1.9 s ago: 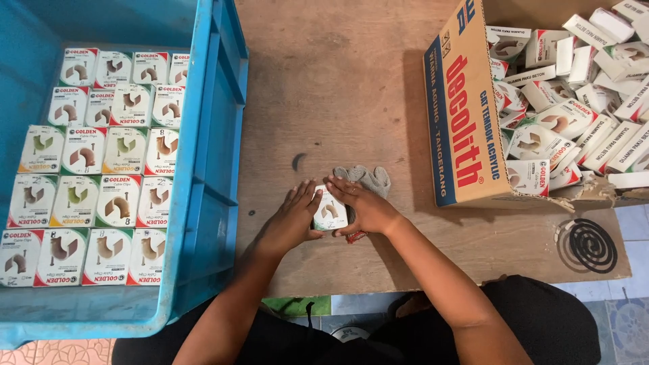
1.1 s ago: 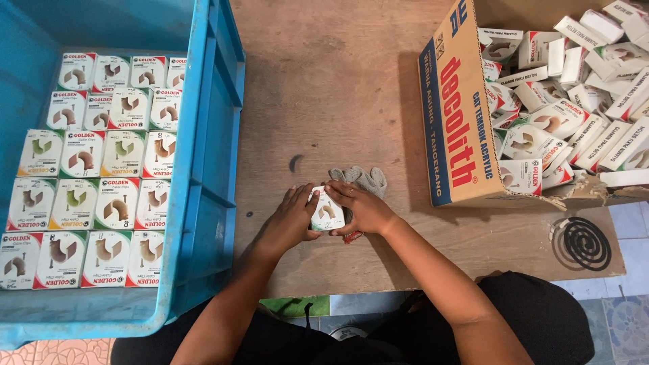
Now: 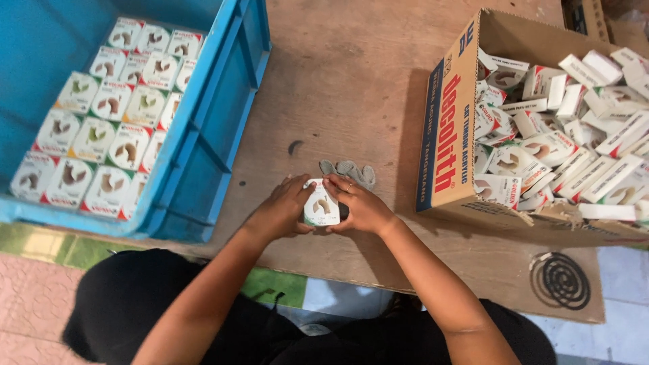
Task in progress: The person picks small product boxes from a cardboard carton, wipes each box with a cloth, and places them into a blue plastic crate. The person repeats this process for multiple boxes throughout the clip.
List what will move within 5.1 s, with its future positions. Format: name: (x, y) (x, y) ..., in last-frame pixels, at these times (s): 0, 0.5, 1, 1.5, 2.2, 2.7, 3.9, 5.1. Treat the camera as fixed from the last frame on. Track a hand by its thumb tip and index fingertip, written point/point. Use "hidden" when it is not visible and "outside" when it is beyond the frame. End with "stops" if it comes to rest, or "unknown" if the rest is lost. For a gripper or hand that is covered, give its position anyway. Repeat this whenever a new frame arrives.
small white Golden cable clip box: (321, 203) (318, 188) (302, 162) (265, 99) outside (100, 9) (129, 62) (127, 69)
left hand: (310, 231)/(314, 186) (300, 225)/(306, 168) (286, 207)/(287, 141) (253, 143)/(252, 71) (105, 42)/outside (89, 44)/outside (115, 76)/(123, 50) (87, 26)/outside
right hand: (329, 233)/(324, 183) (326, 223)/(322, 165) (313, 199)/(305, 135) (271, 142)/(267, 61) (129, 37)/outside (112, 38)/outside (125, 76)/(131, 44) (86, 28)/outside

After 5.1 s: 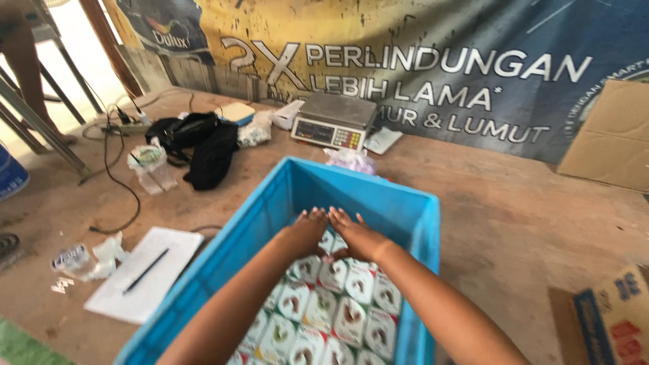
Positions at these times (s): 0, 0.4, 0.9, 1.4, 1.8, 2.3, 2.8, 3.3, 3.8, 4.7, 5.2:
left hand: (325, 257)/(327, 217) (403, 331)/(395, 270) outside outside outside outside outside/(636, 338) outside/(643, 336) outside/(641, 340) outside outside
right hand: (328, 261)/(330, 216) (411, 338)/(398, 264) outside outside outside outside outside outside outside outside outside

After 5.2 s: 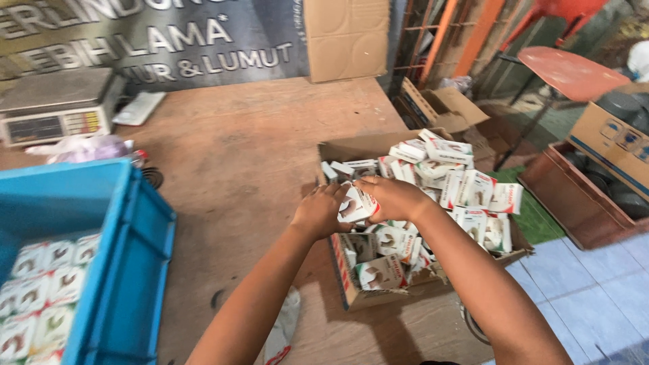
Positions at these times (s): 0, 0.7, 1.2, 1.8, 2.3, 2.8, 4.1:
small white Golden cable clip box: (356, 204) (252, 311) (243, 342) (246, 342) (248, 337) (242, 339) (242, 338)
left hand: (352, 229)/(346, 185) (250, 338)/(239, 296) (245, 364)/(230, 328) outside/(227, 331) outside/(245, 328) outside/(241, 320) (239, 364)/(237, 321)
right hand: (370, 227)/(359, 185) (268, 332)/(251, 290) (255, 357)/(234, 321) (264, 330)/(249, 311) (259, 325)/(248, 319) (240, 358)/(247, 322) outside/(255, 321)

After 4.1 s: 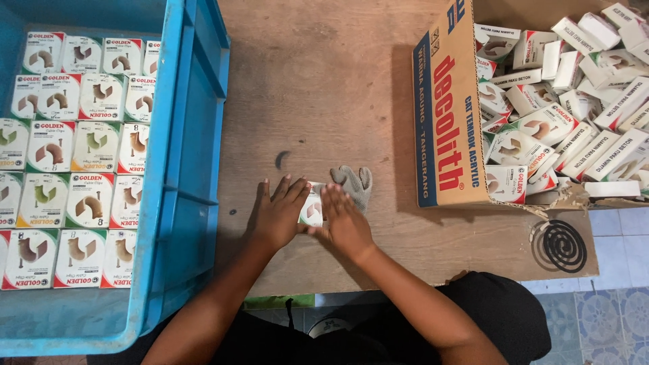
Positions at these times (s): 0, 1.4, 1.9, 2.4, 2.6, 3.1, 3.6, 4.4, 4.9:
left hand: (310, 229)/(309, 187) (311, 231)/(311, 180) (306, 230)/(311, 180) (308, 231)/(307, 171) (306, 226)/(307, 170) (305, 221)/(306, 171) (303, 225)/(307, 170) (313, 231)/(309, 175) (311, 231)/(305, 178)
right hand: (305, 234)/(324, 190) (319, 253)/(316, 223) (305, 255)/(304, 223) (299, 249)/(310, 209) (293, 222)/(310, 185) (290, 229)/(306, 186) (293, 236)/(307, 193) (303, 229)/(320, 189) (314, 237)/(329, 197)

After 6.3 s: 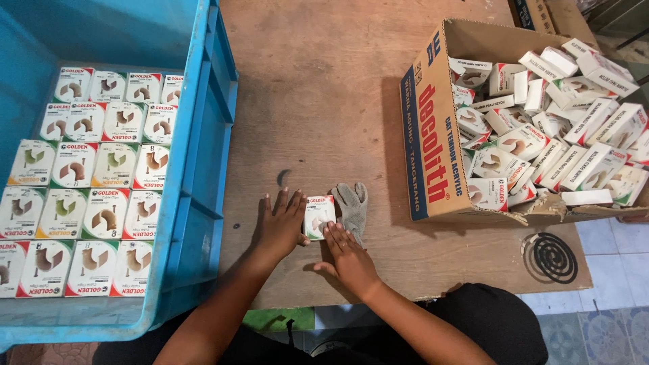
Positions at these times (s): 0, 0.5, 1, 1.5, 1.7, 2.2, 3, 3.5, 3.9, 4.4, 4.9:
left hand: (311, 242)/(304, 196) (311, 244)/(304, 197) (307, 245)/(303, 197) (304, 238)/(302, 189) (307, 244)/(300, 189) (304, 234)/(300, 189) (300, 231)/(301, 189) (309, 242)/(305, 195) stops
right hand: (313, 268)/(324, 229) (320, 267)/(322, 231) (311, 264)/(307, 236) (297, 268)/(304, 230) (292, 240)/(305, 205) (293, 229)/(304, 198) (295, 234)/(306, 201) (302, 227)/(316, 196) (306, 222)/(319, 193) (305, 222)/(321, 194) (309, 233)/(321, 200)

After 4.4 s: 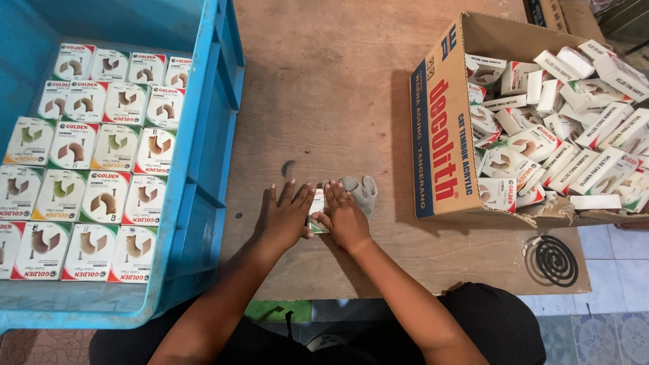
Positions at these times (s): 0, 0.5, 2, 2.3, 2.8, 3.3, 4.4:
right hand: (310, 214)/(326, 186) (314, 225)/(327, 192) (315, 261)/(312, 229) (305, 225)/(312, 195) (298, 220)/(311, 190) (300, 233)/(311, 198) (314, 230)/(329, 198)

